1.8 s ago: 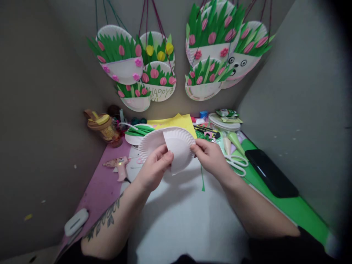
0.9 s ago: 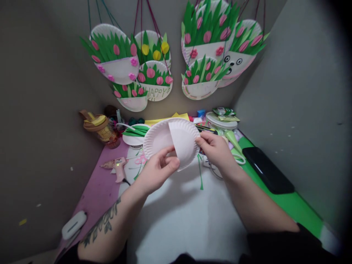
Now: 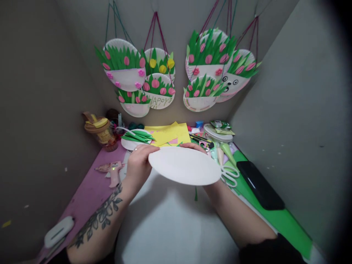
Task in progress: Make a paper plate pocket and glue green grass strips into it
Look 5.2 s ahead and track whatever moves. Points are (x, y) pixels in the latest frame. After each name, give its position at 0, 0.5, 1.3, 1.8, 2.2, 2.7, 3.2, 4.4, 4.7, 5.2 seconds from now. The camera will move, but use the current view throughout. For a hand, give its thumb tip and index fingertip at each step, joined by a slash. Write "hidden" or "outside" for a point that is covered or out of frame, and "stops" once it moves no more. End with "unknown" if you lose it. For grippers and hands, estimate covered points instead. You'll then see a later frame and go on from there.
white paper plate pocket: (185, 165) (179, 151) (180, 148) (172, 138) (171, 138) (169, 138) (177, 145) (178, 188) stops
left hand: (155, 154)/(159, 152) (148, 148)/(152, 145) (148, 149)/(153, 148) (151, 149)/(151, 151) (150, 148)/(151, 151) (154, 147)/(151, 154) (162, 164)/(159, 169) (152, 189)/(151, 192) (150, 187)/(148, 188) (147, 186)/(147, 186)
right hand: (186, 149)/(183, 148) (201, 145)/(198, 143) (203, 146)/(197, 148) (195, 148)/(191, 152) (192, 148)/(191, 153) (187, 147)/(188, 152) (181, 157)/(180, 154) (165, 181)/(169, 185) (152, 159)/(155, 161) (132, 143)/(138, 136)

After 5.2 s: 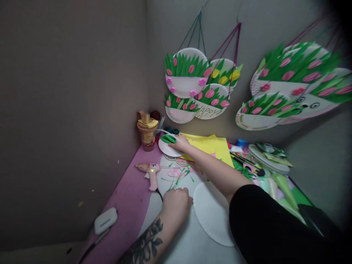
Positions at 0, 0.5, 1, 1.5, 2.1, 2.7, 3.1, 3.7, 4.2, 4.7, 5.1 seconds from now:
green paper grass strip: hidden hidden hidden hidden (188, 162) (205, 202) (200, 192) (199, 194) (191, 188) (196, 190) (216, 191)
green paper grass strip: hidden hidden hidden hidden (188, 162) (201, 205) (202, 203) (205, 207) (198, 226) (185, 260) (185, 260)
green paper grass strip: hidden hidden hidden hidden (188, 162) (203, 206) (206, 203) (210, 208) (210, 232) (199, 252) (199, 252)
left hand: (188, 198)/(185, 197) (190, 200)/(187, 199) (191, 201)/(186, 199) (191, 202)/(186, 200) (190, 188)/(194, 189) (214, 202)/(208, 209) (208, 196)/(205, 201) (204, 197)/(195, 190) (196, 184)/(188, 188) (203, 194)/(194, 188) (208, 208)/(205, 203)
right hand: (168, 145)/(173, 139) (169, 144)/(170, 141) (173, 144)/(173, 145) (173, 141)/(176, 141) (185, 155)/(189, 160) (207, 199)/(211, 196) (212, 193)/(216, 198) (218, 193)/(221, 200) (206, 210)/(213, 216) (205, 200)/(206, 196) (218, 188)/(226, 196)

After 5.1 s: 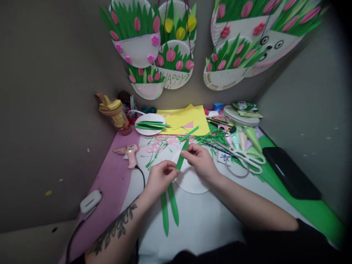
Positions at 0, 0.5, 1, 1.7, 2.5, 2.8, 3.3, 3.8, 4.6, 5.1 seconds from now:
pink hot glue gun: (129, 153) (129, 153) (128, 153) (170, 131) (201, 159) (204, 164) (201, 169) (200, 170) (200, 172) hidden
green paper grass strip: (183, 155) (174, 164) (208, 224) (188, 202) (177, 157) (175, 162) (176, 164) (175, 165) (173, 164) (170, 162)
left hand: (178, 171)/(177, 168) (172, 171)/(176, 174) (194, 223)/(192, 220) (178, 202)/(182, 207) (178, 151)/(172, 154) (177, 155)/(175, 156) (179, 160)/(175, 160) (178, 160)/(175, 159) (176, 159)/(173, 158) (172, 157)/(170, 155)
right hand: (181, 152)/(190, 157) (172, 144)/(166, 150) (120, 177)/(126, 169) (160, 153)/(168, 149) (204, 169)/(197, 170) (201, 173)/(194, 171) (195, 179)/(192, 174) (195, 180)/(192, 177) (195, 183)/(193, 179) unknown

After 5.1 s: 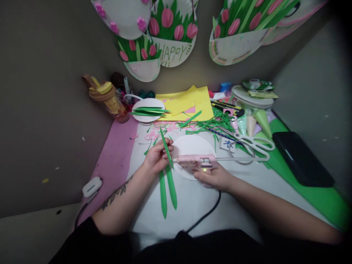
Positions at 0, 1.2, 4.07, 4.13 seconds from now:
white paper plate pocket: (193, 156) (193, 156) (192, 145) (192, 144)
pink hot glue gun: hidden (227, 145) (243, 169) (244, 168)
green paper grass strip: (167, 150) (163, 146) (169, 142) (170, 141)

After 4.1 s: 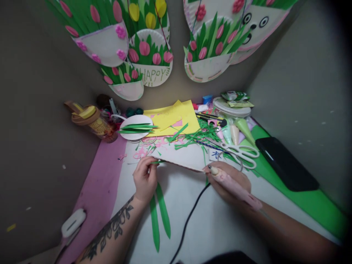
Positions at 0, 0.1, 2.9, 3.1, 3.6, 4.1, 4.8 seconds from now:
white paper plate pocket: (180, 163) (180, 162) (184, 162) (185, 164) (184, 166) (184, 167) (181, 178)
pink hot glue gun: (231, 185) (232, 184) (239, 177) (230, 151) (224, 150) (224, 150) (218, 154)
green paper grass strip: (157, 162) (157, 161) (160, 157) (163, 156) (165, 157) (164, 157) (160, 172)
left hand: (154, 163)/(158, 164) (155, 162)/(158, 163) (159, 158)/(157, 157) (163, 160)/(160, 156) (170, 173)/(165, 157) (172, 172)/(163, 159) (157, 160)/(153, 163)
right hand: (213, 180)/(207, 173) (213, 179)/(207, 173) (211, 171)/(211, 167) (210, 158)/(214, 152) (207, 157)/(212, 151) (206, 158)/(211, 151) (202, 163)/(206, 157)

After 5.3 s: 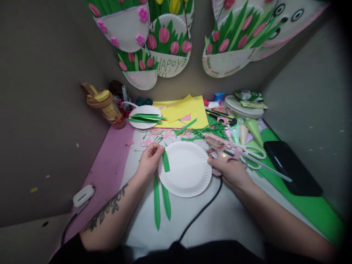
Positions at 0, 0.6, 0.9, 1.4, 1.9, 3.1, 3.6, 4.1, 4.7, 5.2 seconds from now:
white paper plate pocket: (185, 169) (185, 167) (184, 164) (188, 158) (192, 157) (190, 161) (188, 162) (188, 163) (191, 159) (190, 157)
pink hot glue gun: (223, 150) (222, 150) (223, 149) (230, 148) (231, 144) (224, 146) (222, 147) (223, 147) (231, 146) (231, 145)
green paper grass strip: (166, 161) (165, 159) (163, 156) (168, 147) (174, 145) (171, 150) (171, 151) (170, 152) (172, 151) (173, 146)
green paper grass strip: (157, 202) (157, 202) (157, 202) (157, 202) (157, 202) (163, 142) (163, 149) (166, 154) (167, 153) (167, 148)
left hand: (166, 148)/(161, 151) (164, 145)/(161, 148) (160, 142)/(158, 147) (172, 154)/(168, 150) (160, 161)/(161, 160) (171, 146)/(158, 136) (167, 151)/(161, 154) (165, 151)/(162, 152) (169, 152)/(164, 155) (170, 154)/(166, 155)
right hand: (207, 159)/(210, 152) (207, 158)/(209, 153) (207, 157)/(211, 151) (212, 153)/(216, 148) (214, 152)/(218, 147) (210, 155)/(212, 147) (210, 154)/(211, 148) (210, 154)/(211, 148) (214, 151)/(217, 146) (215, 150)/(218, 145)

